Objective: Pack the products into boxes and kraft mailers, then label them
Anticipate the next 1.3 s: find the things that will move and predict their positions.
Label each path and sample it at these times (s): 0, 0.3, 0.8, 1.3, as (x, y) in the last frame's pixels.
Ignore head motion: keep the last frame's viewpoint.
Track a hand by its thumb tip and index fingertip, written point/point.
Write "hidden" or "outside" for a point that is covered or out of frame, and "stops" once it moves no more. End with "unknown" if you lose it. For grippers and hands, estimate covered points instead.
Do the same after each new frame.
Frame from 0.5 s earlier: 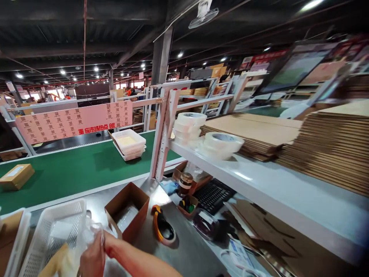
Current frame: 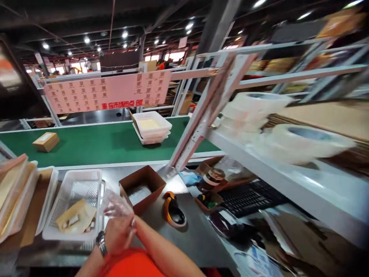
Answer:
bubble wrap pouch: (116, 206) (124, 207) (95, 190) (123, 195)
left hand: (130, 228)/(135, 216) (109, 204)/(104, 198) (95, 199)/(92, 197) (123, 208)/(120, 204)

